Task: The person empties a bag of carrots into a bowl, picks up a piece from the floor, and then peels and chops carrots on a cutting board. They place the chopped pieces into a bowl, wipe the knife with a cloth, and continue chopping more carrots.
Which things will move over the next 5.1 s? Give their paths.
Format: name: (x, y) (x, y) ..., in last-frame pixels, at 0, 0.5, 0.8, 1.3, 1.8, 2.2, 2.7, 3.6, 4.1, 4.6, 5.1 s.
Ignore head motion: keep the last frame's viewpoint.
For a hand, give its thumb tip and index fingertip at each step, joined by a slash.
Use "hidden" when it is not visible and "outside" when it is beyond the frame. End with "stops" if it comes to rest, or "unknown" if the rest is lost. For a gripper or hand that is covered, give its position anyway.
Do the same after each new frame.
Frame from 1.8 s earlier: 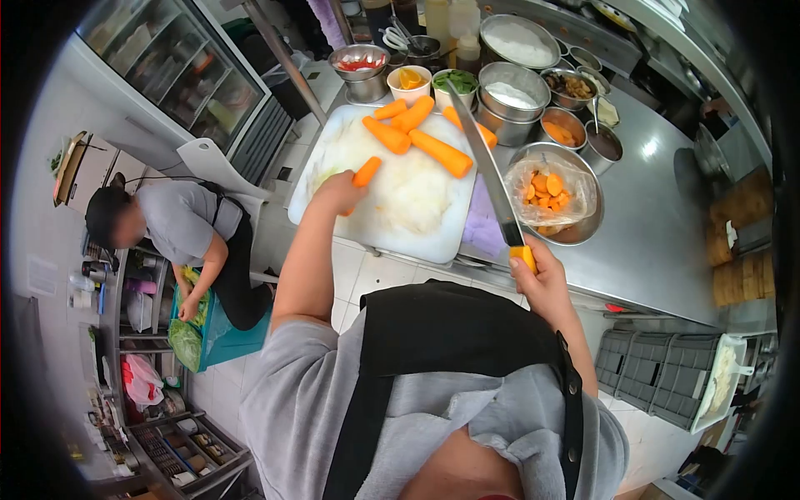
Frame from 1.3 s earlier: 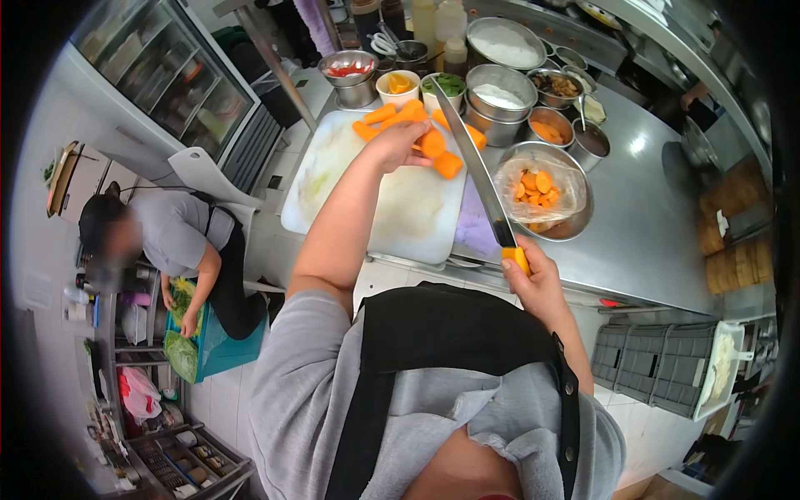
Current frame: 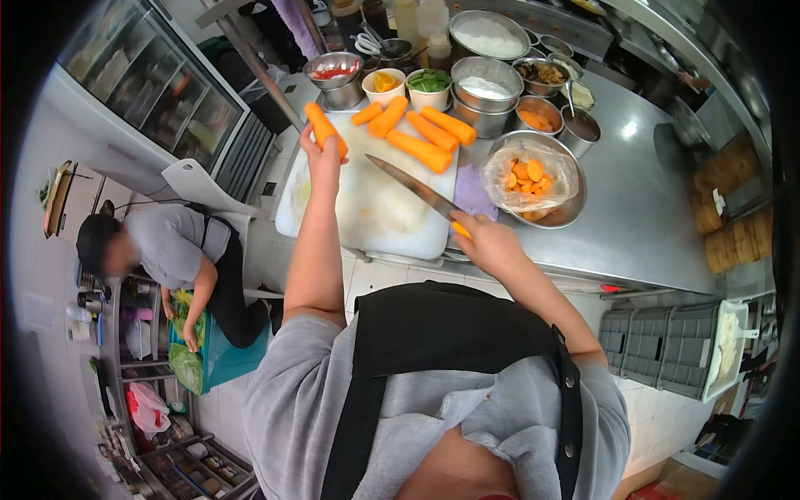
kitchen knife with yellow handle: (428, 196) (413, 172) stops
peeled carrot: (431, 131) (431, 131) (431, 131) (431, 131) (431, 131) (431, 131) (431, 131) (431, 131) (424, 123) (417, 115) (416, 114)
peeled carrot: (325, 130) (381, 116) (401, 118) (433, 125) (424, 112) (425, 113) (426, 115) (352, 190) (354, 190) (348, 197) (354, 192)
left hand: (334, 137)/(316, 126) (405, 144)/(369, 111) (415, 116)/(407, 111) (413, 114)/(411, 120) (358, 195)/(357, 212) (365, 205)/(360, 216) (366, 206)/(361, 215) (360, 186)/(374, 184) (357, 191)/(361, 178) (353, 200)/(356, 182) (354, 191)/(360, 176)
right hand: (459, 238)/(459, 214) (436, 207)/(427, 191) (455, 241)/(447, 230) (469, 254)/(463, 243) (450, 232)/(443, 221) (439, 140)/(452, 129) (433, 139)/(456, 126) (369, 219)/(374, 203) (394, 119)/(394, 114) (428, 124)/(437, 114) (424, 133)/(439, 114)

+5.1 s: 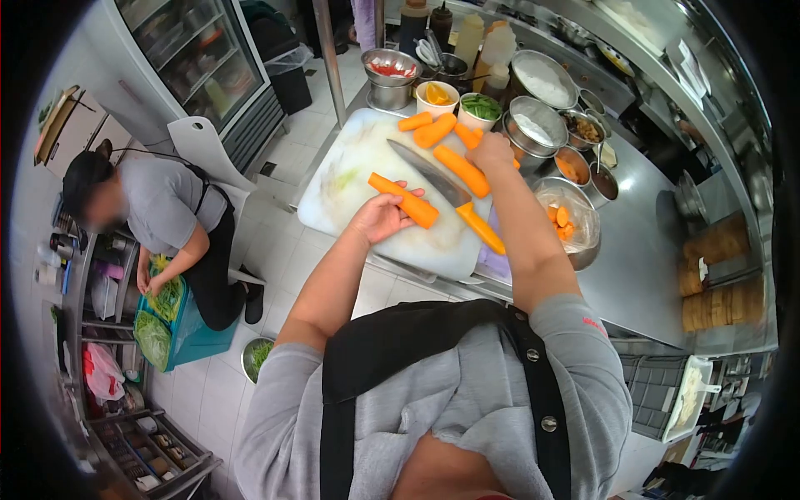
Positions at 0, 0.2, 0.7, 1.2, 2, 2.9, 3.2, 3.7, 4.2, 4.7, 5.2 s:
peeled carrot: (468, 136) (473, 128) (445, 179) (433, 190) (427, 203) (435, 221) (436, 232) (431, 241) (408, 275) (394, 253) (419, 211)
peeled carrot: (404, 200) (403, 196) (394, 178) (398, 189) (401, 203) (410, 216) (412, 221) (408, 226) (385, 261) (374, 225) (417, 185)
left hand: (399, 198)/(406, 184) (399, 192)/(408, 184) (394, 170)/(403, 154) (403, 181)/(408, 166) (414, 198)/(426, 184) (434, 231)/(421, 177) (434, 241)/(423, 177) (432, 238)/(445, 197) (375, 258)/(401, 229) (379, 253)/(350, 221) (404, 192)/(397, 167)
right hand: (470, 156)/(487, 142) (470, 149)/(486, 136) (451, 196)/(445, 174) (448, 197)/(427, 183) (444, 199)/(431, 190) (437, 208)/(435, 165) (433, 219)/(414, 183) (423, 202)/(416, 179) (398, 238)/(393, 225) (407, 221)/(405, 205) (430, 234)/(436, 203)

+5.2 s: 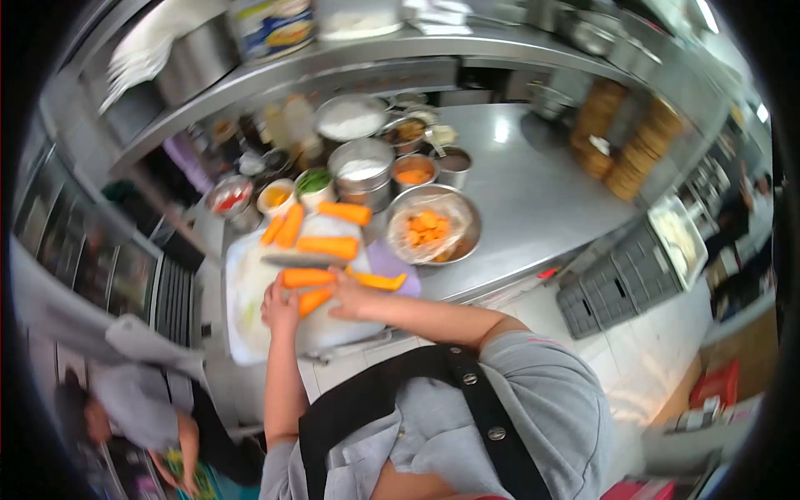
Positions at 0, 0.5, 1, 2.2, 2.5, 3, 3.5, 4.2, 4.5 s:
empty steel mixing bowl: (590, 31) (590, 31) (610, 34) (544, 102) (433, 216) (329, 331) (403, 255) (511, 207) (507, 213)
left hand: (293, 293)/(277, 277) (302, 287)/(287, 271) (357, 258)/(350, 243) (404, 244)/(412, 233) (320, 280)/(319, 267) (228, 323)/(235, 315) (272, 312)/(268, 303) (419, 304)/(431, 299) (425, 328)/(438, 319)
right hand: (333, 312)/(322, 285) (350, 268)/(342, 257) (601, 53)/(603, 43) (582, 144)/(589, 130) (494, 231)/(481, 227) (370, 316)/(364, 332) (454, 270)/(452, 258) (521, 243)/(528, 234) (509, 254)/(520, 223)

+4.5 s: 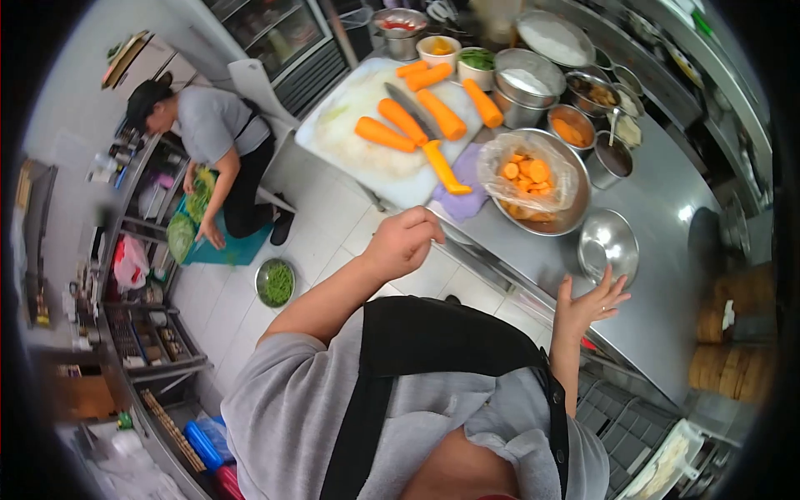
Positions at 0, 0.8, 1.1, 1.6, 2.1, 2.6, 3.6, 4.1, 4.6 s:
clear plastic bag: hidden hidden hidden hidden hidden hidden hidden (103, 367) (126, 366)
left hand: (421, 237)/(436, 241) (192, 394)/(190, 391) (187, 430)/(187, 427) (142, 400)/(140, 401) (127, 411)/(128, 415) (114, 423)/(110, 424) (113, 455)/(114, 457) (113, 388)/(112, 386) (124, 370)/(114, 355)
right hand: (568, 279)/(604, 266) (185, 377)/(175, 376) (169, 404)/(165, 406) (131, 382)/(130, 384) (124, 368)/(127, 370) (114, 390)/(113, 391) (116, 393)/(117, 393) (111, 381)/(108, 368) (139, 379)/(134, 366)

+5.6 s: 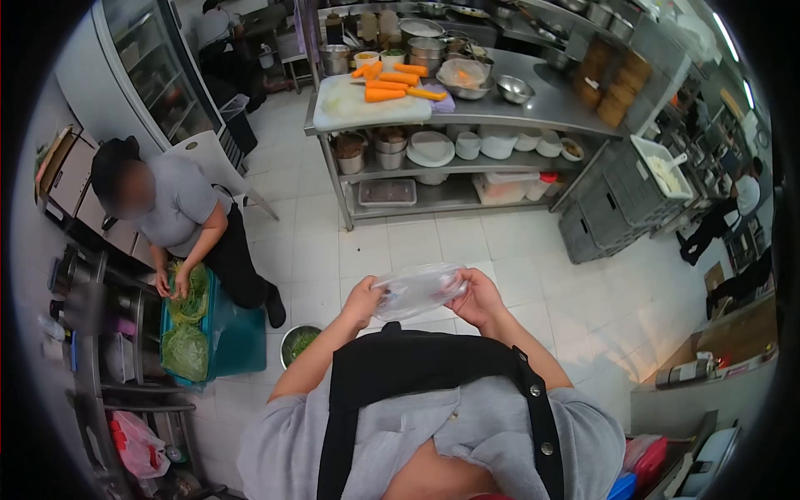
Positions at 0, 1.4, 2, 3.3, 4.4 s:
empty steel mixing bowl: (514, 89) (525, 73) (406, 89) (398, 81) (441, 81)
clear plastic bag: (419, 290) (342, 70) (335, 90) (338, 82) (338, 82)
steel bowl with bag of carrot slices: (464, 77) (464, 77) (464, 77) (447, 49) (427, 34)
left hand: (383, 287)/(384, 282) (338, 82)/(325, 70) (325, 97)/(318, 90) (388, 97)/(388, 104) (413, 84)/(414, 84)
right hand: (460, 270)/(451, 272) (517, 81)/(513, 83) (426, 90)/(423, 98) (461, 61)/(456, 65) (455, 83)/(458, 83)

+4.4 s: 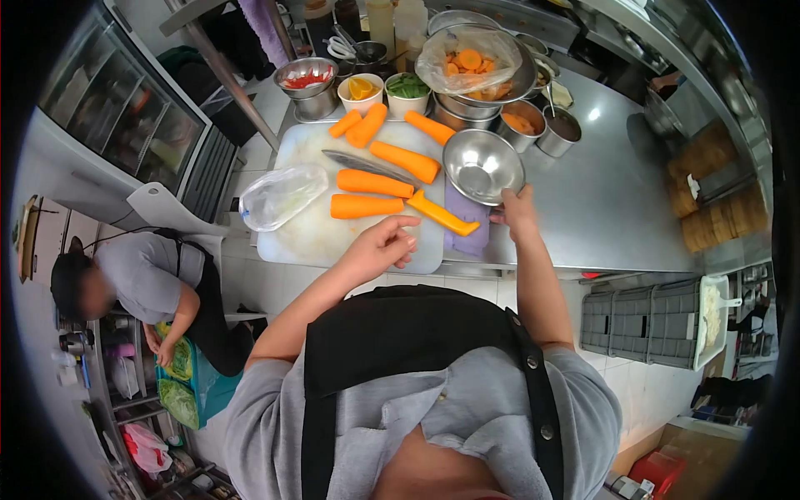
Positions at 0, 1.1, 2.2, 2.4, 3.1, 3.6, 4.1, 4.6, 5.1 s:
kitchen knife with yellow handle: (398, 179) (398, 179) (398, 179) (398, 179) (398, 179) (398, 179) (398, 179) (380, 190) (387, 183)
empty steel mixing bowl: (482, 166) (380, 180) (394, 186) (413, 185) (527, 236) (521, 208) (482, 168) stops
clear plastic bag: (282, 196) (282, 196) (282, 196) (282, 196) (282, 196) (282, 196) (282, 196) (289, 194) (312, 134)
purple cloth: (466, 221) (468, 200) (548, 176) (548, 172) (523, 208) (566, 279) (558, 212) (552, 222) (552, 222)
left hand: (410, 240)/(417, 224) (344, 203)/(334, 201) (346, 204)/(336, 201) (365, 197)/(356, 192) (481, 220)/(477, 214) (493, 202)/(492, 194) (458, 179)/(445, 172) (258, 195)/(245, 180) (277, 139)/(269, 127)
right hand: (504, 191)/(511, 183) (446, 248)/(449, 226) (548, 169)/(550, 155) (531, 188)/(532, 170) (514, 233)/(504, 216) (543, 289)/(536, 280) (555, 225)/(563, 199) (436, 240)/(435, 215) (450, 236)/(438, 209)

